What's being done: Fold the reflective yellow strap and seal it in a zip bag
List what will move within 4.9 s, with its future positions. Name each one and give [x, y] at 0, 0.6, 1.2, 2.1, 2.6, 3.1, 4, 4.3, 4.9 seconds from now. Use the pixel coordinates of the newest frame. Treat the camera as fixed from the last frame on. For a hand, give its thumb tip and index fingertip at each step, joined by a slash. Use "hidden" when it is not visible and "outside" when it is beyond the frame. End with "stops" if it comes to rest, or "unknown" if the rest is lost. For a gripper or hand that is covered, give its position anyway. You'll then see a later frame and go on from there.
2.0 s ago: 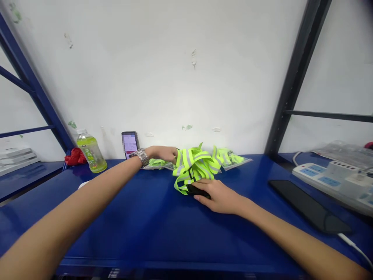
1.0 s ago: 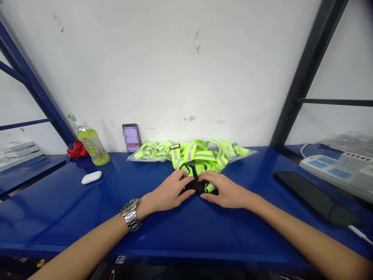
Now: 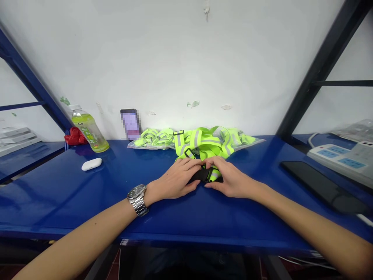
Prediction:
reflective yellow strap with black buckle: [203, 149] [202, 149] [202, 148] [204, 146] [208, 148] [212, 133] [207, 148] [203, 155] [204, 155]
left hand: [199, 181]/[206, 172] [198, 182]/[200, 164] [196, 181]/[193, 161] [201, 179]/[194, 185] [206, 146]/[208, 149] [210, 122]/[206, 126] [196, 149]/[197, 158] [184, 176]/[191, 172] [189, 175]/[190, 178]
right hand: [208, 185]/[207, 171] [211, 180]/[213, 168] [218, 176]/[219, 163] [219, 161]/[224, 151] [225, 171]/[222, 154] [226, 137]/[208, 146] [216, 140]/[226, 146] [205, 168]/[200, 168] [192, 178]/[188, 162]

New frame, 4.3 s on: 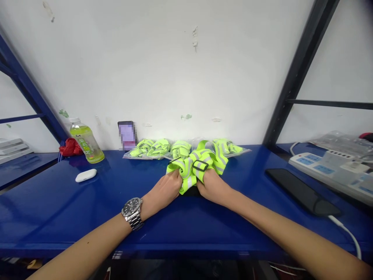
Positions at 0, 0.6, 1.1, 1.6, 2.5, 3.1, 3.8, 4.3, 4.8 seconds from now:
reflective yellow strap with black buckle: [195, 165] [196, 165] [196, 164] [195, 165] [204, 166] [203, 169] [202, 170] [203, 170] [199, 168]
left hand: [178, 185]/[184, 182] [182, 184]/[183, 187] [196, 200]/[192, 184] [198, 195]/[193, 193] [188, 186]/[186, 188] [192, 200]/[190, 196] [191, 182]/[187, 191] [190, 181]/[180, 183] [184, 181]/[186, 189]
right hand: [197, 177]/[193, 177] [185, 187]/[181, 172] [193, 181]/[186, 172] [193, 209]/[192, 201] [198, 199]/[197, 191] [198, 196]/[197, 196] [198, 185]/[197, 188] [195, 205]/[197, 195] [200, 184]/[205, 194]

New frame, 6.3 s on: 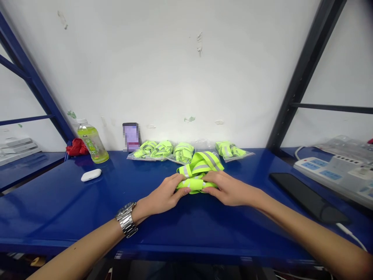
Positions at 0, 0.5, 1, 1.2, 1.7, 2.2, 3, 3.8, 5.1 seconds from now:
reflective yellow strap with black buckle: [198, 173] [198, 174] [197, 175] [198, 173] [197, 182] [191, 186] [192, 184] [195, 178] [203, 162]
left hand: [190, 188]/[190, 186] [187, 172]/[188, 169] [188, 172]/[185, 172] [189, 177]/[190, 170] [188, 194]/[187, 188] [181, 176]/[186, 171] [192, 196]/[186, 184] [179, 177]/[187, 175] [192, 148]/[206, 148]
right hand: [204, 189]/[205, 191] [200, 172]/[211, 180] [193, 197]/[196, 181] [201, 189]/[198, 184] [210, 182]/[203, 179] [205, 178]/[202, 179] [193, 201]/[190, 172] [193, 195]/[192, 170] [201, 174]/[205, 149]

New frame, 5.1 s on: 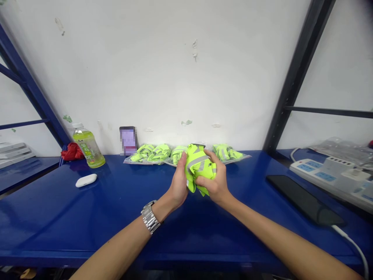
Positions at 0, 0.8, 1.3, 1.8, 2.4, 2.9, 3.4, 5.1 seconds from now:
reflective yellow strap with black buckle: [199, 167] [198, 168] [203, 169] [204, 166] [193, 166] [193, 163] [183, 159] [207, 164]
right hand: [197, 179]/[201, 154] [192, 175]/[203, 153] [197, 179]/[204, 155] [199, 174]/[207, 152] [208, 160]/[199, 149] [211, 155]/[195, 155] unknown

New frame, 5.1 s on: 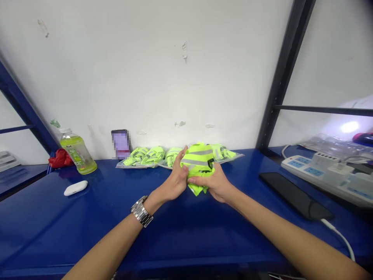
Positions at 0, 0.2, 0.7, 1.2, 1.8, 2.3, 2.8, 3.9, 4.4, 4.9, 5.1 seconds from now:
reflective yellow strap with black buckle: [198, 166] [213, 153] [214, 154] [206, 170] [200, 185] [200, 191] [197, 190] [175, 182] [174, 182] [168, 181] [171, 173]
clear zip bag: [194, 153] [194, 153] [196, 153] [177, 145] [173, 158] [168, 171] [167, 173] [169, 182] [173, 182] [170, 181] [178, 173]
right hand: [191, 181]/[190, 163] [202, 162]/[205, 151] [204, 164]/[206, 152] [199, 177]/[197, 169] [200, 200]/[192, 188] [196, 205]/[191, 192] [192, 198]/[195, 173] [192, 190]/[195, 193] [193, 188]/[184, 185] [190, 194]/[179, 194] [193, 181]/[186, 185]

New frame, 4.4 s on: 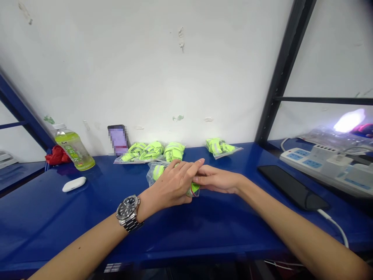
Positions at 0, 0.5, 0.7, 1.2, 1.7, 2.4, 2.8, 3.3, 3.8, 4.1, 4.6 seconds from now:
reflective yellow strap with black buckle: [171, 177] [165, 175] [168, 167] [169, 167] [178, 167] [169, 163] [182, 163] [183, 165] [187, 169] stops
clear zip bag: [168, 176] [164, 175] [168, 167] [170, 167] [179, 164] [170, 160] [182, 161] [183, 163] stops
left hand: [188, 188]/[202, 161] [194, 184]/[212, 167] [195, 180]/[199, 151] [196, 175]/[197, 147] [191, 167]/[189, 147] [168, 151]/[159, 146] [170, 147]/[167, 149] [175, 149]/[170, 151] [180, 153]/[176, 156] [179, 150]/[174, 152] [171, 149]/[171, 150]
right hand: [191, 182]/[182, 179] [188, 188]/[177, 188] [191, 175]/[184, 179] [180, 195]/[194, 193] [196, 166]/[195, 165] [191, 150]/[194, 154] [197, 145]/[198, 146] [192, 162]/[189, 156] [195, 171]/[215, 166] [210, 158]/[210, 159] [204, 147]/[208, 149]

